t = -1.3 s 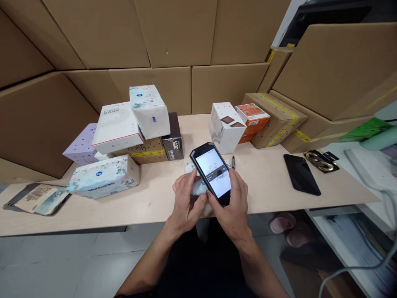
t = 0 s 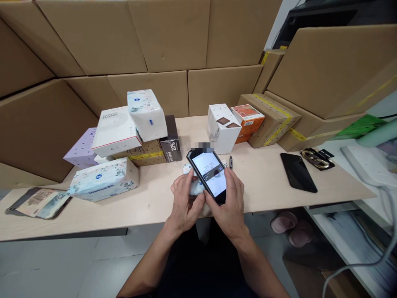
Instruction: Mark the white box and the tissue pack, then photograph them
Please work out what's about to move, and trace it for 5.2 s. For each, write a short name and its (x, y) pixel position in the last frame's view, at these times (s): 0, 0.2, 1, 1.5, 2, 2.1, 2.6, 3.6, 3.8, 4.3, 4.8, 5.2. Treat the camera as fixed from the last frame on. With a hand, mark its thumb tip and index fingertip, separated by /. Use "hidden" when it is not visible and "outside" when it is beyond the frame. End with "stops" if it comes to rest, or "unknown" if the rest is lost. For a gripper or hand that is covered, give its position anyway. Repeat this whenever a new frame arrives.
black rugged handheld phone: (209, 174) (210, 174) (223, 171) (225, 170) (225, 170) (225, 170) (224, 169) (226, 170) (228, 170) (257, 170) (272, 170) (264, 171)
light blue floral tissue pack: (200, 178) (200, 179) (204, 178) (205, 178) (205, 178) (205, 178) (205, 178) (205, 178) (205, 177) (209, 176) stops
right hand: (208, 189)/(227, 168) (207, 189)/(227, 168) (215, 186)/(226, 173) (217, 186)/(226, 175) (217, 186)/(225, 177) (216, 186)/(225, 177) (216, 186)/(225, 177) (217, 186)/(225, 177) (220, 186)/(228, 176) (243, 182)/(255, 171) (259, 180)/(272, 170) (255, 177)/(269, 169)

